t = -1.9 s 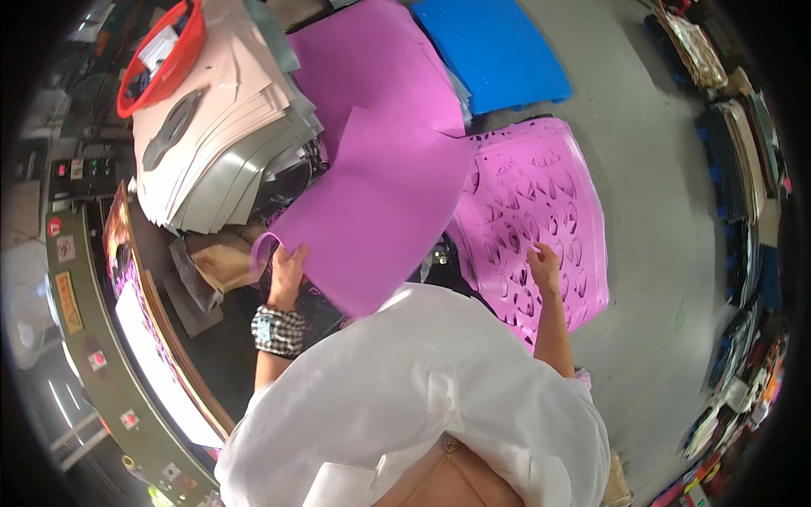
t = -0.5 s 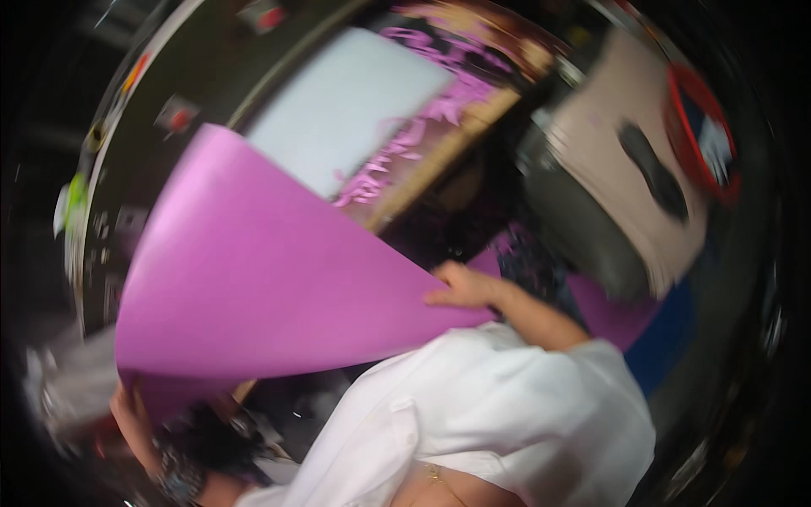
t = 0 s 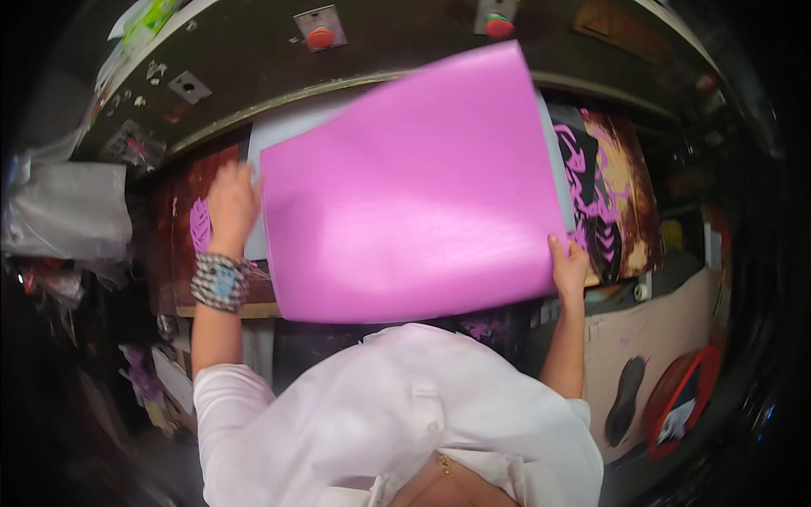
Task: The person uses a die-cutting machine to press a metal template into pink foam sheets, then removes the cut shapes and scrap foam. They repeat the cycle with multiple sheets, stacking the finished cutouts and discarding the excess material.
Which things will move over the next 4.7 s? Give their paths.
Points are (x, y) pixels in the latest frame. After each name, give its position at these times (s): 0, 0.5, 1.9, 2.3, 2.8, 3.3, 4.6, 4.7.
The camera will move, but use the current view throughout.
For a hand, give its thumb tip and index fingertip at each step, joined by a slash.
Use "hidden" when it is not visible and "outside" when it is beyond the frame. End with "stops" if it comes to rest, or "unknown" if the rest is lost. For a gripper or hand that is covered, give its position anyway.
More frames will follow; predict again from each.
pink foam sheet: (412, 196) (403, 209) (401, 162) (406, 144) (440, 138) (457, 147) (402, 140) (380, 142)
metal cutting die: (603, 243) (603, 243) (603, 243) (603, 243) (586, 235) (534, 212) (424, 190) (418, 181)
left hand: (259, 179)/(248, 169) (249, 174)/(249, 179) (268, 195)/(262, 192) (261, 202)/(257, 200) (251, 204)/(245, 199) (265, 189)/(260, 182) (273, 212)/(269, 194) (285, 211)/(286, 198)
right hand: (552, 234)/(551, 243) (557, 121)/(561, 124) (507, 187)/(544, 170) (389, 274)/(390, 255) (582, 249)/(616, 224) (572, 223)/(543, 212) (401, 215)/(449, 186) (381, 204)/(421, 176)

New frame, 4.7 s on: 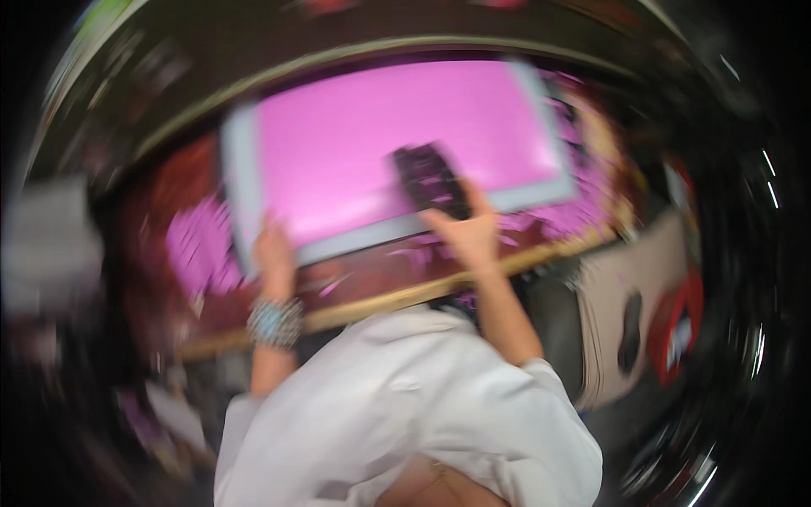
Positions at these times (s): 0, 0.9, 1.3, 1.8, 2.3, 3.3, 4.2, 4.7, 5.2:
pink foam sheet: (393, 146) (399, 151) (453, 323) stops
metal cutting die: (431, 181) (323, 195) (323, 195) (323, 195) (323, 195) (399, 262) (411, 324) (417, 361) (417, 386)
slotted pink foam cutouts: hidden hidden hidden hidden hidden (330, 302) (369, 357) (367, 379) (367, 408)
wooden sliding press table: (399, 264) (364, 261) (374, 262) (380, 264) (391, 317) (394, 366) (403, 384) (407, 354) (408, 439)
left hand: (281, 232)/(279, 218) (278, 234)/(272, 217) (326, 296)/(325, 287) (326, 304)/(324, 299) (318, 317)/(313, 308) (316, 314)/(315, 317) (353, 365)/(350, 364) (360, 385)/(355, 381) (357, 415)/(358, 409)
right hand: (421, 216)/(450, 181) (416, 148)/(445, 123) (573, 124)/(615, 143) (465, 275)/(469, 266) (395, 272)/(402, 240) (399, 302)/(424, 254) (597, 277)/(631, 286) (493, 356)/(493, 346) (415, 388)/(437, 370)

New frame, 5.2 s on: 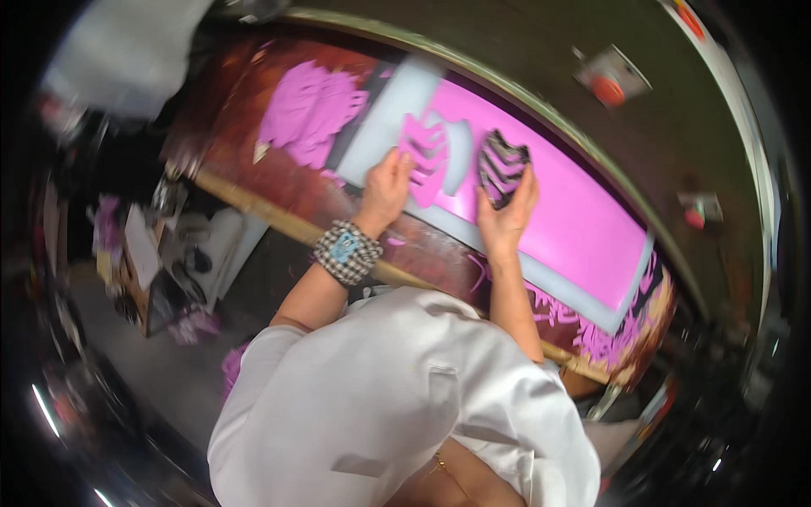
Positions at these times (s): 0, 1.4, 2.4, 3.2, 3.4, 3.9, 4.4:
metal cutting die: (502, 167) (553, 190) (537, 228) (560, 198) (561, 195) (597, 210) (585, 218)
slotted pink foam cutouts: (424, 158) (456, 166) (418, 226) (477, 169) (540, 177) (492, 171) (466, 196)
wooden sliding press table: (424, 251) (466, 263) (451, 268) (470, 258) (470, 258) (470, 258) (478, 269)
left hand: (408, 155)/(409, 159) (443, 155)/(439, 148) (402, 223)/(396, 224) (477, 156)/(477, 166) (549, 182)/(537, 185) (484, 162)/(474, 167) (457, 177)/(463, 178)
right hand: (484, 188)/(533, 164) (538, 212)/(597, 203) (512, 321)/(515, 317) (557, 218)/(591, 213) (566, 217)/(591, 211) (584, 225)/(622, 228) (648, 241)/(679, 262)

